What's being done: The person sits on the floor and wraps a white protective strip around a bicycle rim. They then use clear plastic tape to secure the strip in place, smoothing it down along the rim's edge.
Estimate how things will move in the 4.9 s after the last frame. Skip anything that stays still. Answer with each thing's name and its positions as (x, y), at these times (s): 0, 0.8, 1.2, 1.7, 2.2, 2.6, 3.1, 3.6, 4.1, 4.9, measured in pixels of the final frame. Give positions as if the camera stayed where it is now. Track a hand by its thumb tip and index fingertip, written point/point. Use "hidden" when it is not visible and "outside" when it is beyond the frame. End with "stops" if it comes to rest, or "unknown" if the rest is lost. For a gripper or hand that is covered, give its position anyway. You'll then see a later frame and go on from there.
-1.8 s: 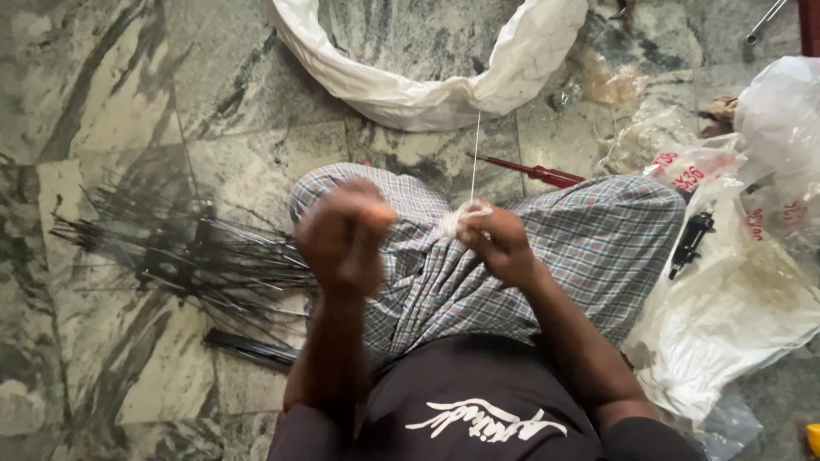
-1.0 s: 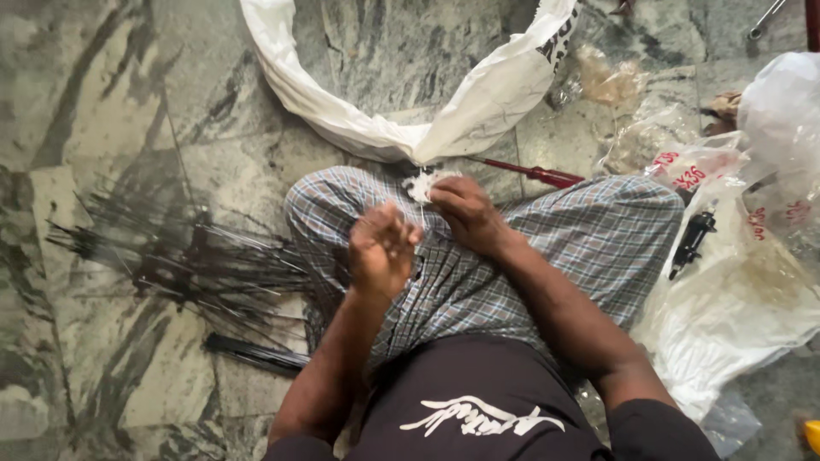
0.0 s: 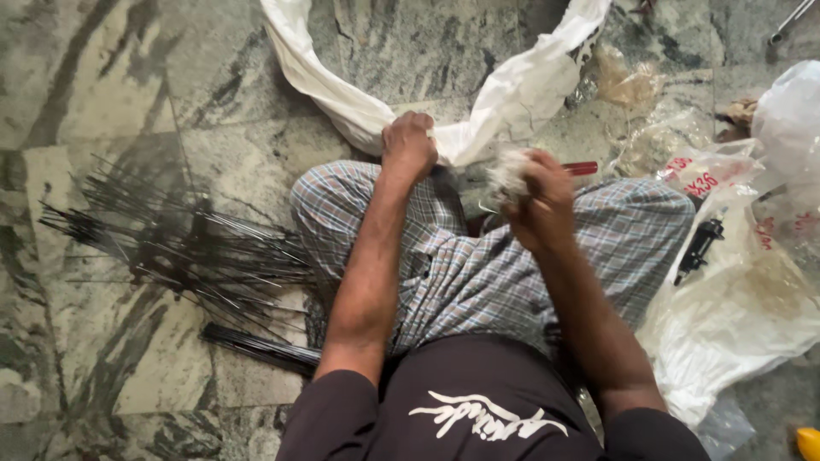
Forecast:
white string wad: (507, 177) (529, 151) (511, 172) (735, 139) hidden hidden hidden hidden hidden hidden
white woven sack wrapping: (442, 141) (446, 142) (433, 150) (414, 147) (440, 148) (449, 150) (465, 153) (459, 155) (459, 140) (449, 113)
stack of black bicycle rims: hidden hidden hidden hidden hidden hidden (520, 134) (517, 126) (499, 140) (360, 118)
left hand: (430, 134)/(429, 122) (424, 152)/(422, 148) (486, 160)/(481, 160) (462, 142)/(463, 143) (431, 161)/(423, 147) (435, 175)/(432, 156) (446, 166)/(438, 152) (422, 162)/(416, 145) (363, 100)/(360, 93) (441, 147)/(435, 137)
right hand: (507, 176)/(501, 175) (552, 139)/(546, 144) (510, 175)/(521, 171) (734, 145)/(745, 134) (733, 141)/(732, 130) (500, 164)/(499, 153) (499, 207)/(497, 182) (493, 170)/(497, 164) (395, 141)/(401, 131) (488, 112)/(494, 99)

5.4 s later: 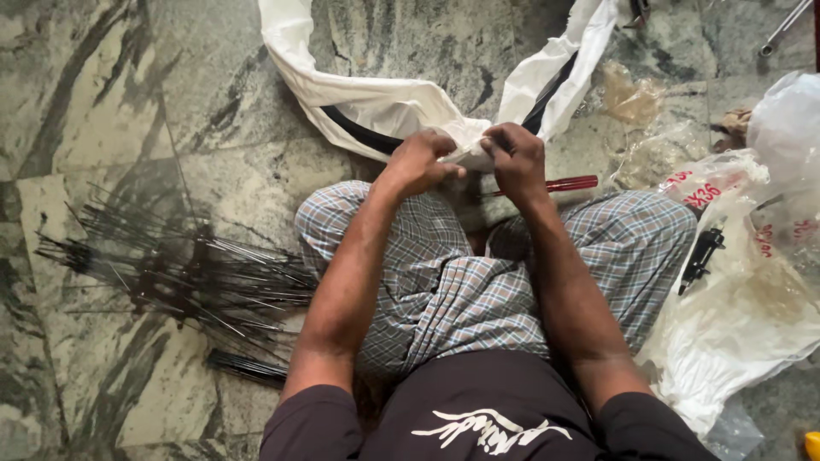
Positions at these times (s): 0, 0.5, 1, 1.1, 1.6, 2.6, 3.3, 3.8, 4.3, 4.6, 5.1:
white woven sack wrapping: (459, 128) (459, 118) (464, 111) (467, 111) (470, 120) (407, 105) (394, 64) (418, 89) (432, 83) (418, 64) (471, 91)
stack of black bicycle rims: (372, 133) (352, 122) (335, 116) (336, 116) (541, 90) (411, 140) (411, 140) (411, 140) (470, 116) (489, 50) outside
clear plastic tape: hidden hidden hidden hidden hidden hidden (452, 140) (452, 140) (430, 115) (407, 88) (336, 8)
left hand: (458, 166)/(450, 151) (455, 96)/(444, 109) (459, 92)/(458, 104) (465, 99)/(456, 113) (459, 132)/(450, 134) (463, 151)/(445, 141) (475, 191)/(470, 190) (491, 199)/(478, 191) (503, 134)/(479, 133) (516, 102)/(480, 121) outside
right hand: (483, 143)/(485, 137) (479, 117)/(475, 112) (495, 97)/(489, 107) (498, 93)/(491, 101) (491, 159)/(487, 149) (452, 62)/(449, 77) (430, 8)/(434, 1) (500, 180)/(499, 173) (554, 110)/(560, 109) (588, 88)/(582, 83) (510, 126)/(508, 118)

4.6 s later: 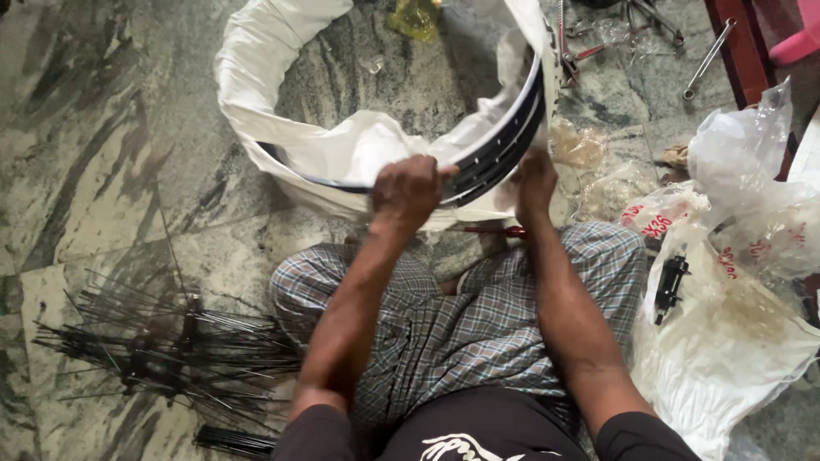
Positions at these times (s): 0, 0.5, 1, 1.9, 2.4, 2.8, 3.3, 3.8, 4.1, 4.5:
white woven sack wrapping: (365, 143) (416, 160) (400, 159) (386, 113) (386, 113) (386, 113) (386, 113) (347, 139) (344, 134) (357, 129)
stack of black bicycle rims: (429, 128) (402, 58) (343, 78) (412, 118) (396, 116) (363, 107) (437, 105) (592, 106) (602, 94) (625, 82)
clear plastic tape: (357, 163) (278, 109) (350, 69) (503, 178) (471, 180) (464, 160) (500, 172) (595, 135) (601, 113) (673, 127)
left hand: (454, 165)/(429, 184) (266, 5)/(260, 4) outside (266, 161)/(281, 170) (291, 194)/(309, 172) (240, 100)/(251, 92) outside/(322, 38) (293, 195)/(270, 208) (270, 172)/(237, 179) (408, 244)/(383, 218)
right hand: (525, 150)/(520, 147) (468, 188)/(465, 181) (449, 191)/(450, 193) (543, 144)/(525, 141) (509, 153)/(500, 142) (500, 163)/(477, 188) (520, 159)/(517, 136) (649, 123)/(619, 107) (648, 132)/(659, 100) (700, 151)/(689, 120)

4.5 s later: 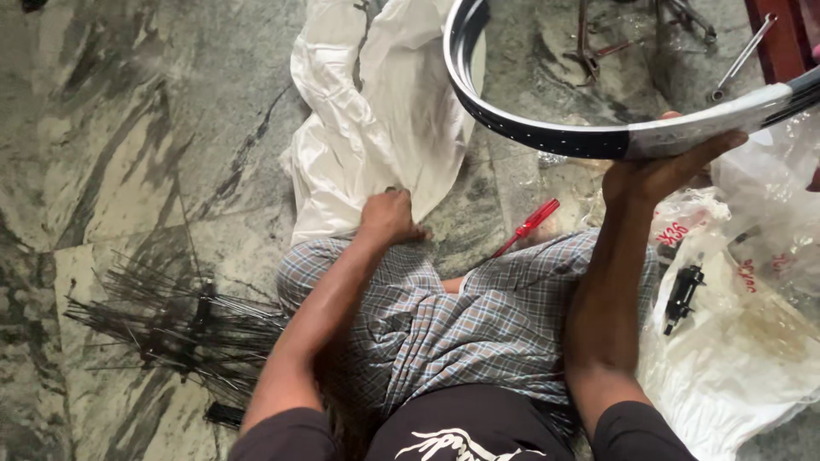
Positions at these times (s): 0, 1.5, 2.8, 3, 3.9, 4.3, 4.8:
white woven sack wrapping: (378, 122) (394, 91) (476, 184) (482, 175) (504, 172) (464, 198) (480, 159)
stack of black bicycle rims: (628, 70) (567, 74) stops
clear plastic tape: (705, 125) hidden hidden hidden (558, 161) stops
left hand: (422, 237)/(399, 210) (489, 112)/(498, 90) (496, 191)/(492, 167) (486, 167)/(495, 153) (484, 128)/(443, 96) (415, 175)/(402, 190) (470, 170)/(451, 149)
right hand: (732, 151)/(724, 119) (517, 136)/(495, 137) (590, 166)/(610, 165) (516, 176)/(534, 157) (526, 197)/(487, 186) (493, 217)/(504, 209) (523, 197)/(515, 164)

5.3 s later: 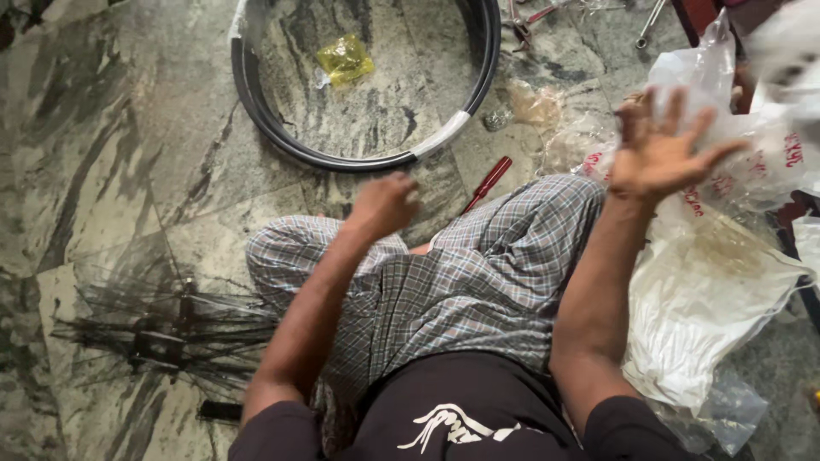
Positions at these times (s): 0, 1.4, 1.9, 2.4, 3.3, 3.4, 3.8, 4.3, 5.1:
stack of black bicycle rims: (366, 51) (249, 73) (239, 44) (214, 20) (188, 34) (200, 39) (204, 39) (239, 55) (268, 85)
clear plastic tape: (439, 134) (391, 136) (382, 116) (391, 116) (386, 120) (372, 118) (391, 131) (401, 155) (378, 171)
left hand: (418, 207)/(415, 193) (388, 165)/(384, 164) (378, 150)/(366, 149) (372, 144)/(363, 141) (363, 140)/(355, 136) (360, 139)/(359, 137) (356, 139)/(360, 136) (366, 183)/(373, 179) (385, 164)/(384, 166)
right hand: (734, 139)/(702, 100) (451, 157)/(451, 159) (417, 139)/(413, 125) (423, 173)/(420, 172) (428, 159)/(433, 159) (408, 158)/(414, 147) (421, 182)/(415, 180) (414, 162)/(414, 150) (401, 187)/(402, 158)

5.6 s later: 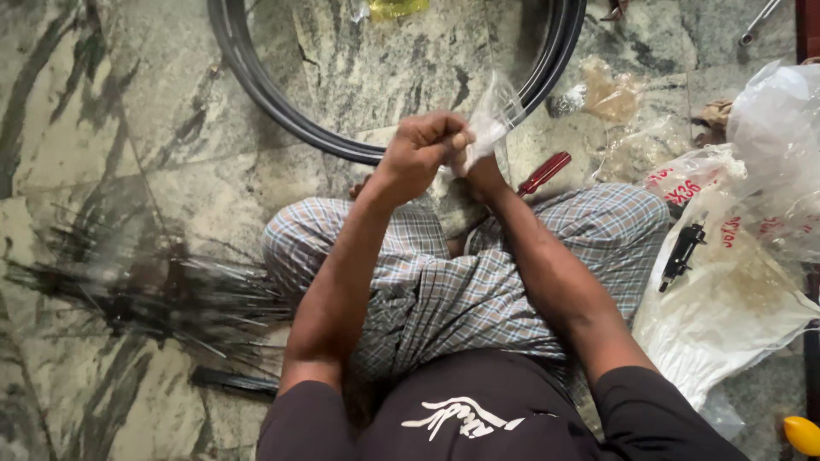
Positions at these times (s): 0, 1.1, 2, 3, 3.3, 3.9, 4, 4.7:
stack of black bicycle rims: (397, 45) (399, 34) (416, 72) (420, 57) (414, 50) (389, 38) (388, 37) (382, 43)
clear plastic tape: (487, 125) (453, 138) (448, 163) (457, 184) (446, 164) (439, 161) (463, 132) (432, 137)
left hand: (468, 148)/(474, 149) (427, 146)/(406, 141) (434, 143)/(403, 157) (472, 278)/(473, 247) (370, 163)/(386, 155) (369, 154)/(377, 131) (359, 147)/(367, 133) (313, 157)/(347, 138)
right hand: (450, 154)/(449, 145) (447, 161)/(438, 142) (459, 132)/(458, 129) (451, 141)/(456, 121) (456, 126)/(453, 104) (431, 179)/(428, 184) (447, 147)/(447, 157) (498, 205)/(489, 183)

